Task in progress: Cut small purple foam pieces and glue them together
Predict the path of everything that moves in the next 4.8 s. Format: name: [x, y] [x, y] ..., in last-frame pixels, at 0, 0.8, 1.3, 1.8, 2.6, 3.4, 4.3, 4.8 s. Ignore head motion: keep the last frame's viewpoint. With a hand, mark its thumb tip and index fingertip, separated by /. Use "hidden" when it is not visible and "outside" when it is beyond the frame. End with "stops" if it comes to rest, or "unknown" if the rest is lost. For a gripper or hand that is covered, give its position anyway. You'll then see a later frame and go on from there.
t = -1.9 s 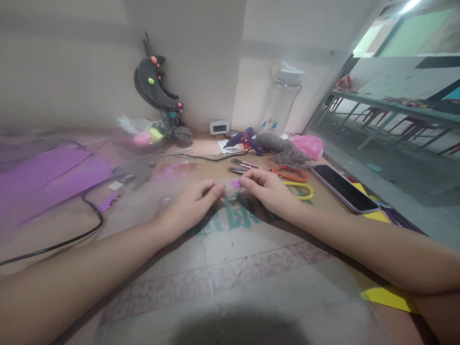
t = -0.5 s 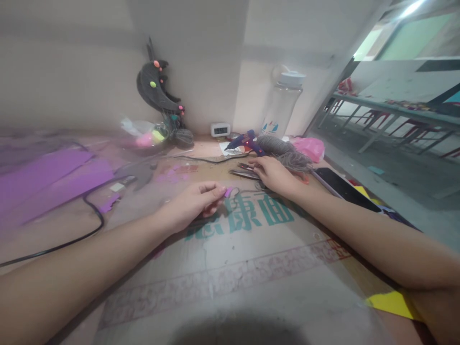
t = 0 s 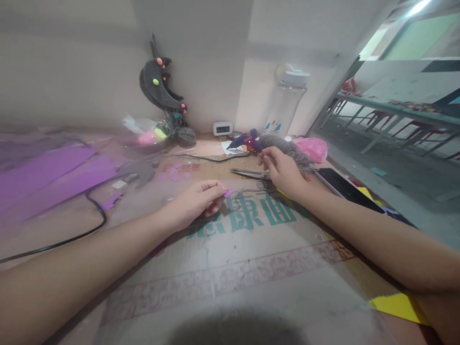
pink thread snips: [262, 162] [243, 188] [242, 191] stops
right hand: [265, 158]/[258, 159] [246, 188]/[240, 184] [247, 189]/[239, 188] [246, 192]/[240, 190] stops

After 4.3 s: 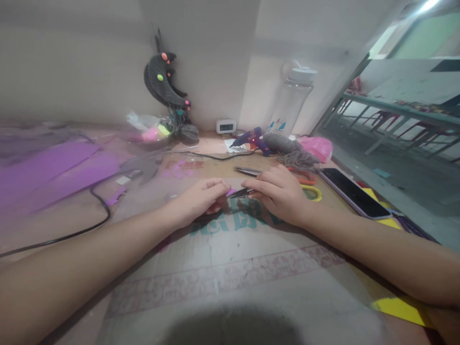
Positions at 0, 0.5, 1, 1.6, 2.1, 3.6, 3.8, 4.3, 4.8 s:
pink thread snips: [247, 191] [247, 191] [254, 188] [239, 224] stops
left hand: [231, 186]/[221, 199] [231, 186]/[220, 198] [231, 185]/[220, 198] [237, 187]/[227, 195] [240, 192]/[231, 201] [241, 199]/[236, 205] [240, 195]/[232, 206] [238, 192]/[231, 203] [241, 196]/[232, 208]
right hand: [249, 193]/[243, 186] [250, 191]/[243, 187] [254, 193]/[245, 180] [246, 188]/[245, 176] [245, 189]/[245, 192] [241, 193]/[245, 200] stops

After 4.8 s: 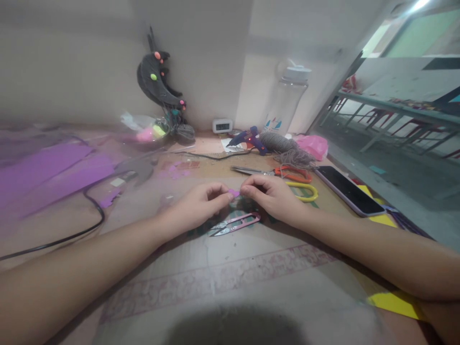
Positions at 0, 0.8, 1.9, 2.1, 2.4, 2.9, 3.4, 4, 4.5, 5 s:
small purple foam piece with string loop: [234, 193] [226, 183] [231, 191] [234, 199] [236, 200] [227, 185] stops
pink thread snips: [236, 224] [231, 227] [264, 192] [264, 190] [254, 192] [258, 174] [242, 191] stops
left hand: [237, 196]/[228, 208] [228, 182]/[220, 195] [230, 190]/[220, 202] [232, 197]/[225, 209] [234, 197]/[226, 210] [227, 186]/[219, 195] [227, 185]/[215, 198] stops
right hand: [241, 188]/[244, 198] [234, 242]/[236, 221] [243, 190]/[243, 194] [243, 188]/[245, 192] [236, 195]/[240, 199] [253, 179]/[251, 168] [250, 193]/[239, 185] stops

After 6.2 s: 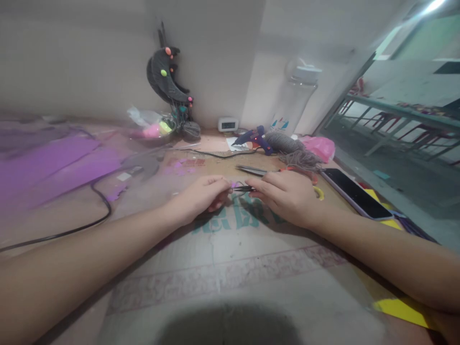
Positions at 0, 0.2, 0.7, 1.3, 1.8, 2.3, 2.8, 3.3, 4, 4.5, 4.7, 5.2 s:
small purple foam piece with string loop: [234, 185] [234, 185] [241, 194] [242, 191] [236, 188] stops
pink thread snips: [249, 189] [263, 210] [257, 220] [268, 193] [250, 186] stops
left hand: [231, 184]/[221, 196] [232, 183]/[223, 198] [240, 189]/[226, 205] [239, 192]/[235, 196] [233, 191]/[230, 195] stops
right hand: [254, 193]/[247, 184] [252, 195]/[251, 185] [251, 196]/[245, 197] [250, 192]/[250, 191] [254, 187]/[245, 176] stops

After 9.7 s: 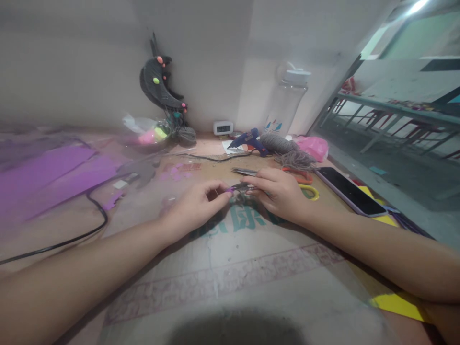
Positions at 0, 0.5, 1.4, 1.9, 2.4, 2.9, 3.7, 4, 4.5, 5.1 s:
pink thread snips: [246, 187] [246, 188] [246, 188] [246, 188] [251, 181] [248, 188] [245, 190] [245, 190] [251, 183] [237, 226]
right hand: [250, 187]/[241, 181] [252, 187]/[240, 183] [250, 187]/[241, 182] [251, 187]/[241, 182] [249, 187]/[243, 176] [248, 193]/[243, 184] [247, 192]/[243, 187] [249, 190]/[242, 187] [249, 186]/[243, 178] [244, 215]/[238, 199]

